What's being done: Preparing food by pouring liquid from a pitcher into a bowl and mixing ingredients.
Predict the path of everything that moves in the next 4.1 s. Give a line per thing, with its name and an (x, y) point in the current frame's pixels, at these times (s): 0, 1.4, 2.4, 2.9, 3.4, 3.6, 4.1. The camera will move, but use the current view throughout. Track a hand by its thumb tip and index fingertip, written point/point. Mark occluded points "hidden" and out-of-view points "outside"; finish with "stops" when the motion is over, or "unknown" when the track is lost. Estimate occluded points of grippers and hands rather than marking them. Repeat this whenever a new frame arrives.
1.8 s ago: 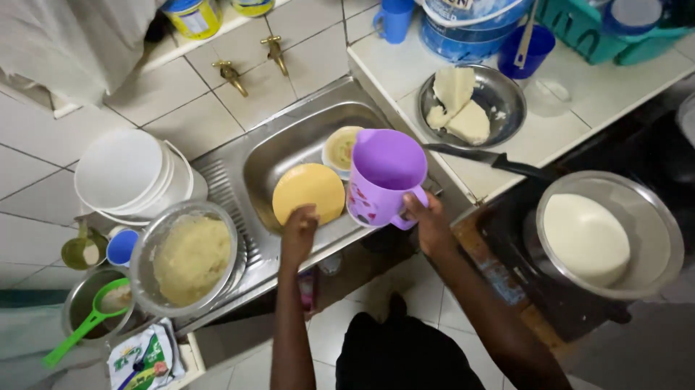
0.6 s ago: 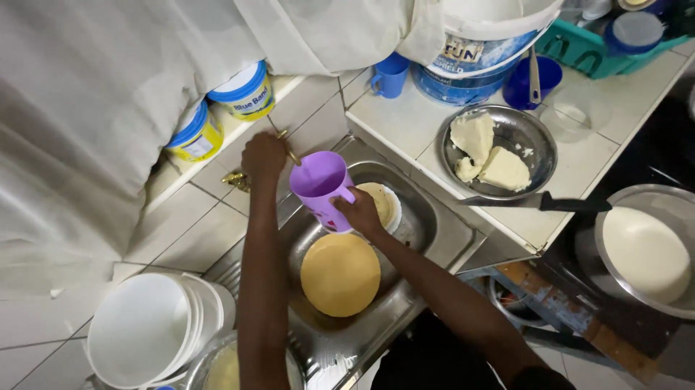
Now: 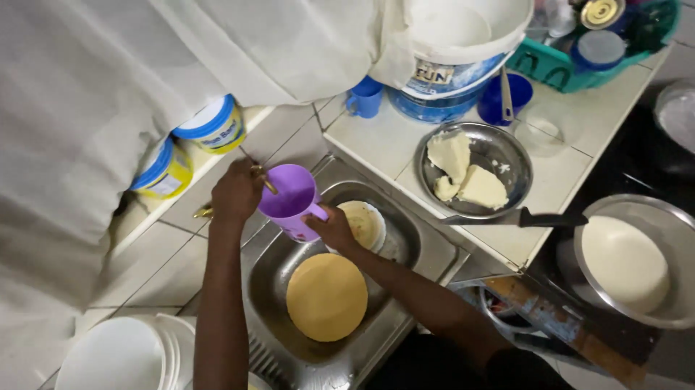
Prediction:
left hand: (263, 175)/(253, 165) (257, 171)/(244, 167) (263, 172)/(266, 152) (254, 166)/(241, 169) (227, 182)/(229, 197) (219, 179)/(226, 195) (216, 180)/(222, 195)

